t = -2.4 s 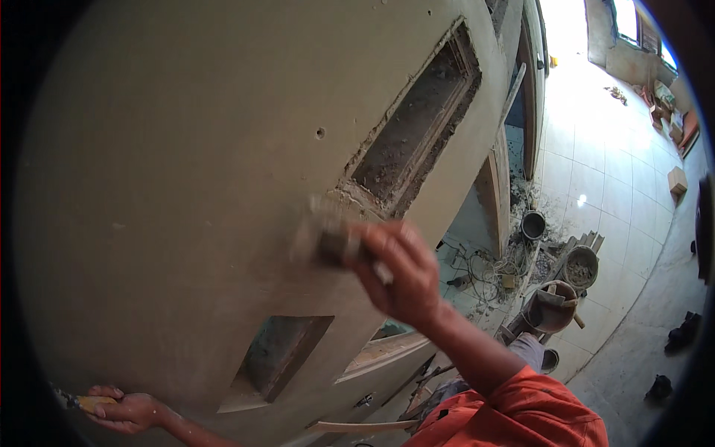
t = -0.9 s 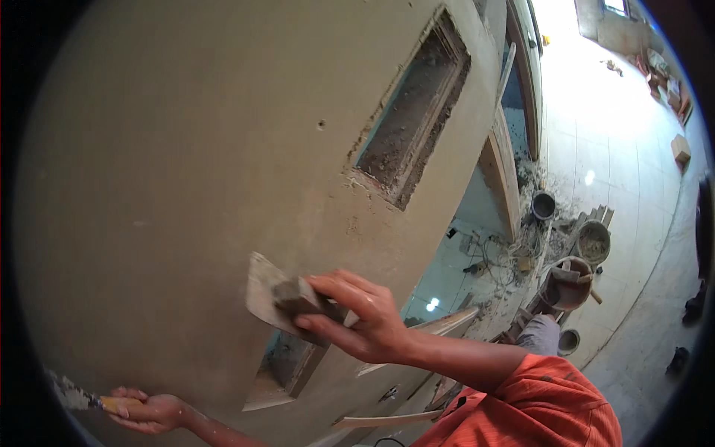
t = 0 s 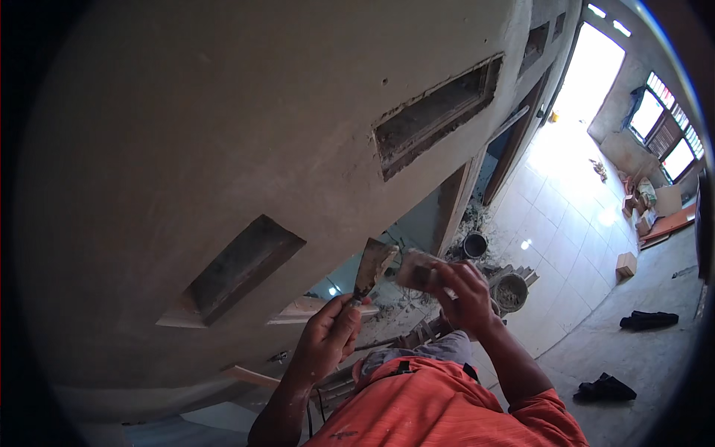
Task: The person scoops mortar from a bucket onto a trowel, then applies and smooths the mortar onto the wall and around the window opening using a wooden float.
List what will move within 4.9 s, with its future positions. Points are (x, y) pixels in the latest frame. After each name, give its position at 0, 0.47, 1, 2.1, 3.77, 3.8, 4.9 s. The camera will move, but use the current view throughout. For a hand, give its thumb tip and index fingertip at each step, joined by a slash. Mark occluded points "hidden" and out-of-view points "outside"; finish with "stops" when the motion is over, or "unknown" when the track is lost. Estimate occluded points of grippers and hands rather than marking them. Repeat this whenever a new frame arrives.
wooden float: (418, 272) (400, 299) (396, 222) (346, 209) (295, 190) (284, 195) (340, 171)
putty knife with yellow handle: (366, 279) (377, 275) (90, 345) (55, 288) (35, 301) hidden hidden
left hand: (355, 312)/(367, 303) (367, 294)/(360, 272) (117, 334)/(102, 314) unknown
right hand: (433, 285)/(437, 265) (418, 296)/(396, 287) (401, 231)/(401, 213) (351, 224)/(364, 204) (318, 215)/(333, 191) (307, 222)/(319, 195) (336, 181)/(348, 166)

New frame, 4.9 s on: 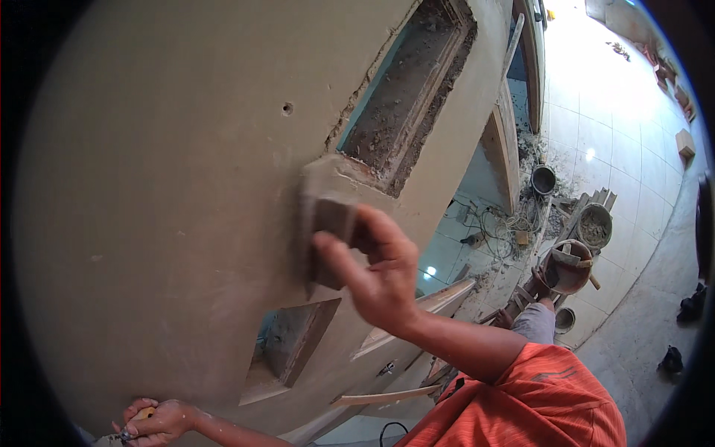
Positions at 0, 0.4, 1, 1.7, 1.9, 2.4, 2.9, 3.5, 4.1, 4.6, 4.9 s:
wooden float: (325, 229) (320, 218) (315, 219) (288, 231) (292, 222) (301, 207) (295, 276) (293, 243) (338, 250) (267, 279) (324, 258)
right hand: (325, 244)/(335, 216) (343, 244)/(343, 211) (341, 250)/(335, 217) (332, 249)/(316, 217) (334, 243)/(319, 210) (338, 232)/(327, 201) (333, 280)/(314, 261) (306, 269)/(313, 233) (361, 273)/(348, 252) (304, 296)/(306, 267) (340, 285)/(335, 252)

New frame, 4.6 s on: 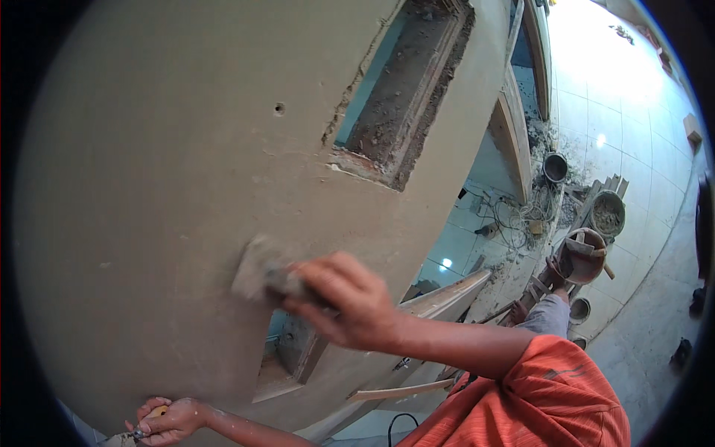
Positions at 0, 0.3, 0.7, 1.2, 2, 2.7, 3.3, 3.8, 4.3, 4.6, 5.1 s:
wooden float: (275, 277) (331, 255) (328, 277) (327, 264) (316, 278) (388, 214) (367, 269) (411, 226) (319, 323) (436, 282) (531, 266)
putty knife with yellow handle: (136, 432) (139, 431) (142, 429) (140, 431) (139, 435) (154, 412) (153, 413) (151, 414) (137, 430) (137, 430) (389, 329)
left hand: (140, 425)/(127, 415) (141, 427)/(128, 420) (142, 426)/(128, 419) (142, 429)/(128, 421) (142, 428)/(128, 420) (141, 432)/(126, 422) (140, 431)/(125, 420) (139, 430)/(125, 420) (143, 423)/(129, 414) (147, 421)/(132, 414) (385, 373)/(389, 344)
right hand: (313, 293)/(314, 264) (348, 281)/(341, 248) (356, 271)/(340, 249) (361, 264)/(344, 243) (356, 276)/(335, 258) (405, 234)/(397, 213) (390, 273)/(379, 257) (415, 244)/(422, 225) (343, 330)/(336, 304) (439, 283)/(437, 258) (551, 258)/(525, 251)

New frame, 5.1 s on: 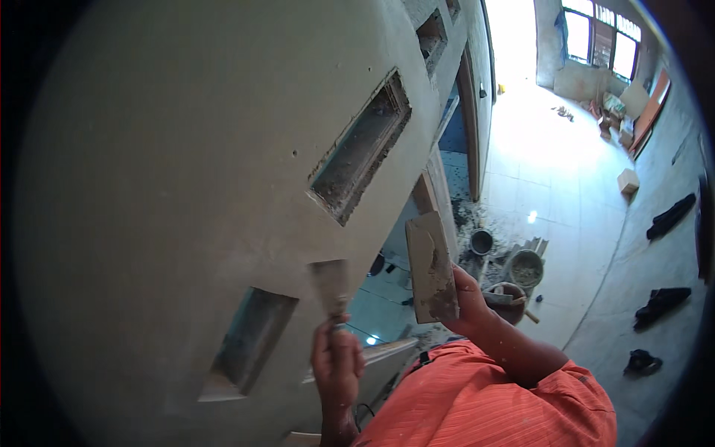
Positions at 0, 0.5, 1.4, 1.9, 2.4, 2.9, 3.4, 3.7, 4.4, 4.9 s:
wooden float: (431, 268) (390, 297) (451, 280) (440, 249) (423, 160) (404, 131) (391, 117) (400, 92) (348, 134) (354, 118)
putty knife with yellow handle: (333, 302) (396, 328) (392, 334) (400, 292) (372, 313) (170, 378) (93, 328) hidden hidden hidden
left hand: (330, 334)/(332, 318) (394, 343)/(402, 328) (377, 363)/(385, 348) (396, 339)/(381, 311) (378, 346)/(362, 328) (205, 387)/(200, 375) (71, 328)/(78, 318) (73, 331)/(65, 316) (73, 320)/(60, 308) (72, 323)/(61, 311)
right hand: (445, 261)/(426, 259) (408, 311)/(402, 282) (464, 289)/(458, 267) (441, 256)/(443, 244) (425, 160)/(430, 142) (408, 122)/(411, 119) (391, 112)/(400, 108) (399, 91)/(412, 87) (363, 145)/(368, 124) (370, 132)/(375, 110)

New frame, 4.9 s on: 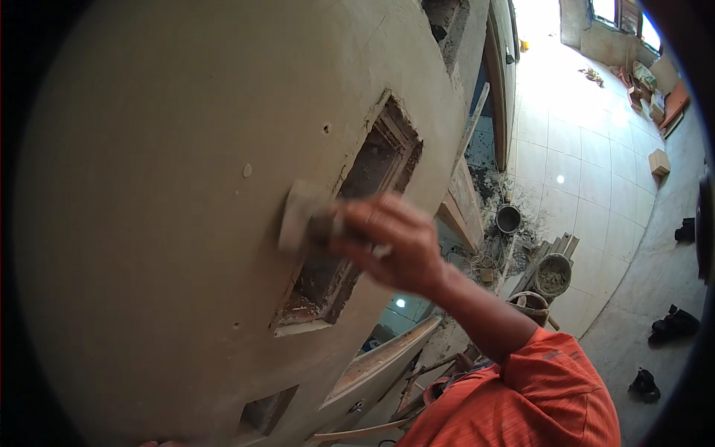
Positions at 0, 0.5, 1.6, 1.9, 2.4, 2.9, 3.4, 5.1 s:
wooden float: (315, 223) (393, 121) (399, 105) (284, 317) (490, 300) (526, 331) (525, 327) (333, 321)
putty knife with yellow handle: hidden hidden hidden hidden hidden (450, 371) (444, 360) (416, 374)
left hand: outside outside outside outside outside/(211, 427) (441, 378)/(435, 369) (443, 369)/(439, 362) (418, 380)/(416, 376)
right hand: (346, 240)/(348, 203) (397, 122)/(411, 103) (399, 123)/(415, 97) (316, 321)/(306, 298) (501, 292)/(491, 288) (533, 334)/(529, 324) (529, 340)/(530, 329) (350, 329)/(338, 302)

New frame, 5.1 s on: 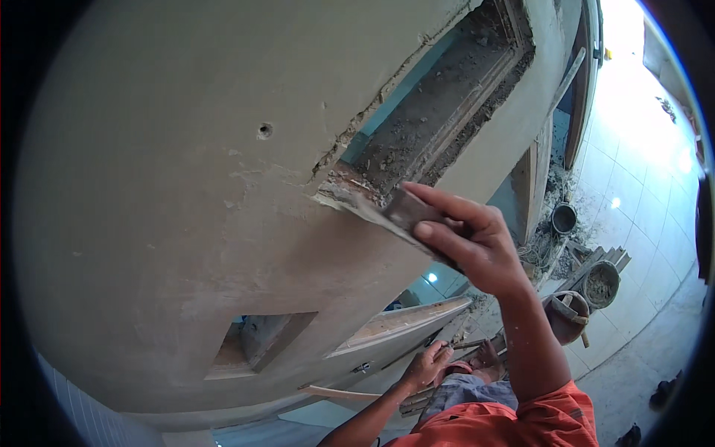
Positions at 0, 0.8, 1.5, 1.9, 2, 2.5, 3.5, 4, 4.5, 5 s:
wooden float: (400, 218) (566, 336) (552, 346) (562, 354) (563, 354) (562, 352) (602, 302) (604, 315) (595, 324) (599, 305)
putty knife with yellow handle: (449, 344) (479, 328) (589, 274) (602, 271) (603, 268) (599, 279) (600, 287) (600, 272) (602, 276) (600, 288)
left hand: (450, 351)/(448, 347) (476, 334)/(476, 333) (585, 276)/(583, 272) (598, 273)/(596, 270) (599, 271)/(597, 268) (596, 279)/(595, 276) (587, 288)/(595, 285) (595, 275)/(597, 270) (598, 277)/(598, 277) (591, 289)/(597, 285)
right hand: (422, 232)/(413, 194) (575, 334)/(573, 326) (559, 344)/(560, 345) (568, 352)/(568, 351) (568, 354)/(569, 353) (567, 353)/(568, 351) (603, 309)/(604, 302) (604, 324)/(604, 314) (597, 332)/(595, 321) (599, 312)/(600, 305)

